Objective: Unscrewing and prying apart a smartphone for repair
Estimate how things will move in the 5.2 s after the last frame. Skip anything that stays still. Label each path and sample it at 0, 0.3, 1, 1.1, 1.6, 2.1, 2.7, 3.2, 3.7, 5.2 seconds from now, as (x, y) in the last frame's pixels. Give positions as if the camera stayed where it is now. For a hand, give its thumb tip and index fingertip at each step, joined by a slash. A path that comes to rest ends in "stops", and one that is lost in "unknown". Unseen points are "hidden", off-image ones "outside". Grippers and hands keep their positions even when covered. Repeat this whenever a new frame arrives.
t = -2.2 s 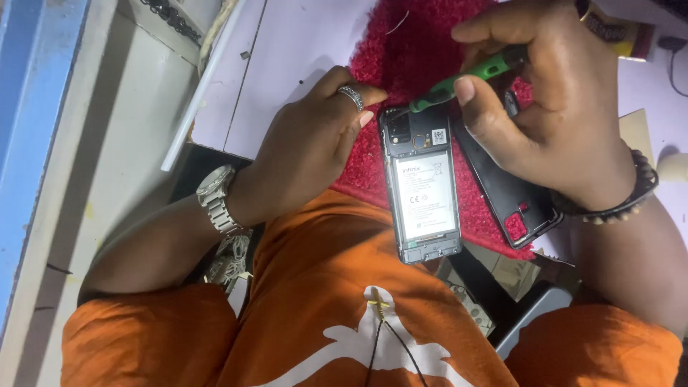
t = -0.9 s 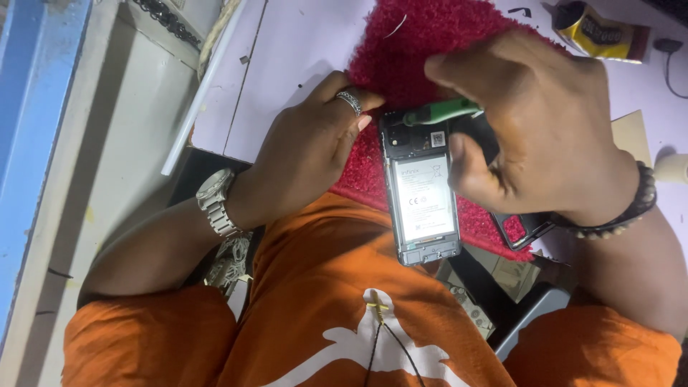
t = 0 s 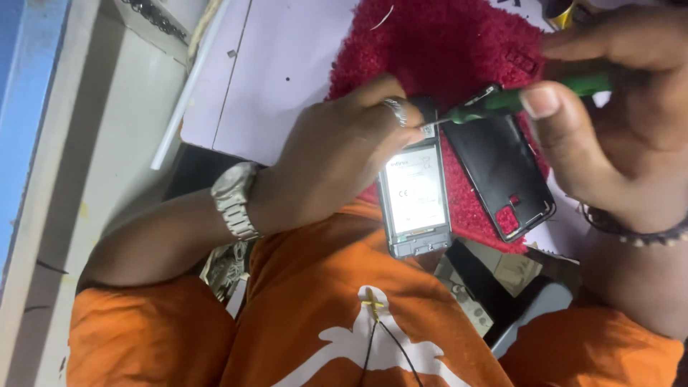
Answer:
green-handled precision screwdriver: (514, 100) (605, 97) (529, 100) (518, 97) (512, 99) (512, 86) (486, 102) (457, 103) (505, 87) (568, 80)
left hand: (423, 145)/(413, 122) (468, 128)/(453, 155) (392, 150)/(399, 114) (396, 152)/(400, 114) (399, 149)/(402, 112) (399, 148)/(402, 111) (399, 146)/(402, 112) (399, 146)/(403, 112) (398, 147)/(406, 86) (407, 137)/(423, 89)
right hand: (537, 89)/(565, 43) outside/(661, 103) (539, 82)/(539, 66) (524, 87)/(526, 68) (518, 86)/(520, 71) (523, 73)/(536, 52) (487, 105)/(476, 79) (462, 99)/(468, 85) (480, 100)/(496, 58) (618, 47)/(609, 32)

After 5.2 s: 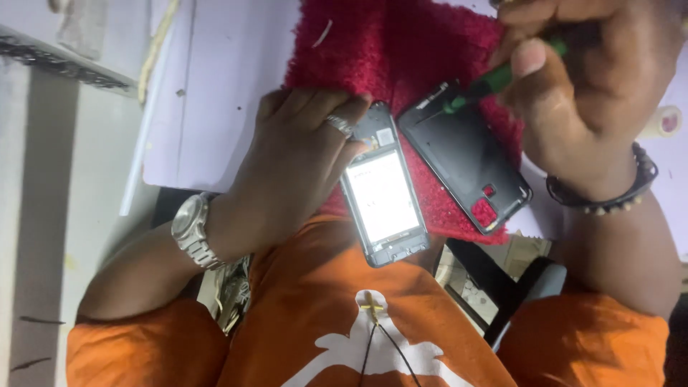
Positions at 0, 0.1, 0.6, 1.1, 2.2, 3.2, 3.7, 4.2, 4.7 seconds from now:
green-handled precision screwdriver: (497, 78) (511, 77) (541, 58) (460, 70) (452, 84) (450, 90) (452, 89) (463, 88) (459, 81)
left hand: (365, 149)/(372, 100) (392, 154)/(399, 101) (429, 129)/(452, 97) (366, 186)/(358, 146) (364, 183)/(358, 148) (365, 182)/(360, 149) (365, 181)/(359, 146) (360, 174)/(339, 117) (361, 176)/(338, 116)
right hand: (533, 43)/(528, 26) (552, 33)/(554, 24) (620, 12)/(584, 33) (485, 43)/(481, 27) (418, 107)/(454, 59) (426, 93)/(431, 107) (434, 100)/(432, 47) (448, 86)/(444, 48) (434, 103)/(449, 46)

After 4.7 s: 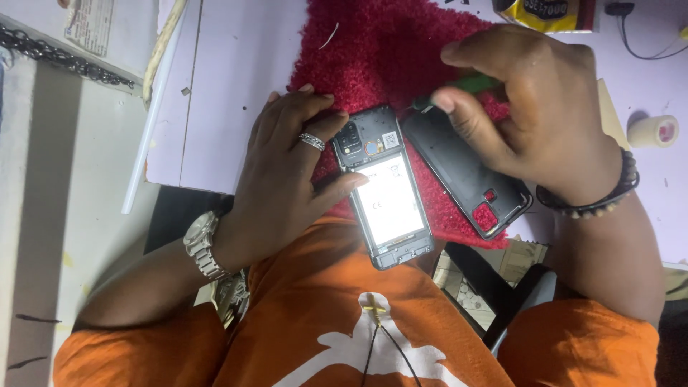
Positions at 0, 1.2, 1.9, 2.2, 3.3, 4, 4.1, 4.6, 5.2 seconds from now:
green-handled precision screwdriver: (464, 87) (538, 83) (485, 76) (473, 70) (447, 88) (446, 94) (446, 95) (458, 89) (496, 85)
left hand: (365, 179)/(343, 119) (448, 152)/(427, 144) (373, 170)/(365, 151) (368, 244)/(369, 170) (371, 246)/(366, 172) (370, 257)/(364, 176) (367, 253)/(362, 175) (371, 265)/(373, 185) (378, 244)/(379, 173)
right hand: (439, 109)/(456, 52) (553, 63)/(561, 37) (501, 68)/(500, 43) (483, 59)/(496, 35) (437, 103)/(437, 45) (454, 106)/(440, 65) (446, 113)/(446, 65) (446, 99)/(451, 56) (516, 48)/(517, 27)

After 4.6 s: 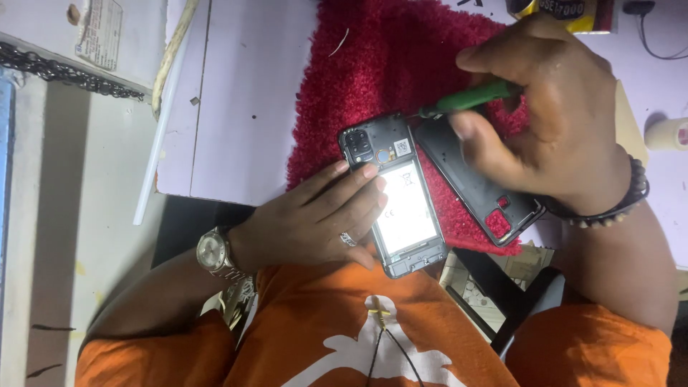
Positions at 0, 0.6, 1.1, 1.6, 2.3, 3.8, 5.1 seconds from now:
green-handled precision screwdriver: (471, 98) (511, 94) hidden hidden (448, 97) (435, 123) (461, 112)
left hand: (382, 274)/(383, 194) (389, 254)/(389, 182) (472, 152)/(443, 169) (382, 157)/(392, 133) (378, 248)/(372, 189) (378, 245)/(372, 190) (378, 242)/(372, 189)
right hand: (459, 108)/(463, 63) (533, 57)/(533, 34) unknown

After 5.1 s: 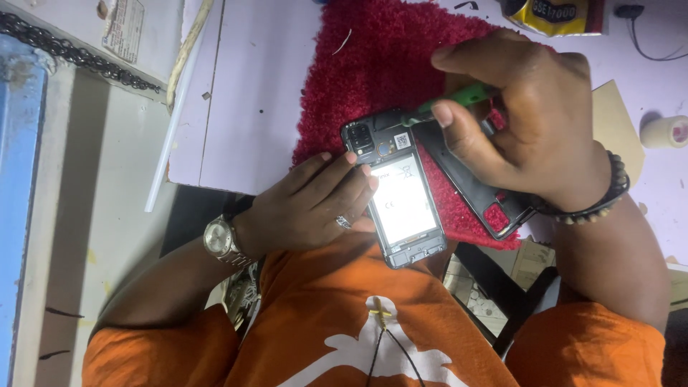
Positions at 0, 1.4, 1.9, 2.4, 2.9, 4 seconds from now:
green-handled precision screwdriver: (457, 100) (490, 64) (439, 80) (437, 91) (414, 100) (423, 92)
left hand: (379, 231)/(373, 179) (361, 168)/(350, 135) (381, 217)/(357, 160) (381, 216)/(357, 160) (377, 221)/(355, 161) (373, 212)/(354, 156)
right hand: (440, 105)/(437, 61) (499, 51)/(518, 15) (443, 66)/(461, 34) (425, 98)/(446, 63) (386, 103)/(403, 88) (400, 103)/(407, 53)

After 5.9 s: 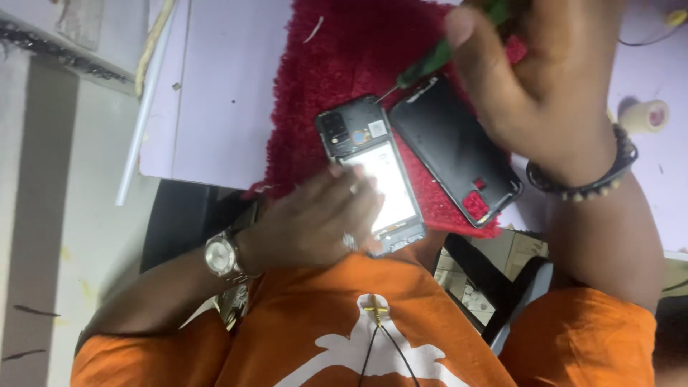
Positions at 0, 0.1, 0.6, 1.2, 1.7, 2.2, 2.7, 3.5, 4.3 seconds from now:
green-handled precision screwdriver: (446, 49) (413, 64) (372, 67) (368, 79) (344, 75) (345, 73) (342, 70) (359, 63) (355, 63)
left hand: (384, 258)/(380, 197) (363, 284)/(378, 213) (360, 228)/(375, 212) (356, 228)/(370, 211) (357, 232)/(371, 212) (351, 234)/(372, 213) (354, 232)/(372, 213) stops
right hand: (469, 10)/(496, 7) (424, 38)/(441, 32) (375, 54)/(384, 15) (324, 82)/(351, 73) (347, 89)/(331, 36) (339, 93)/(321, 13) (349, 79)/(316, 5) (357, 66)/(342, 3) (352, 67)/(339, 12)

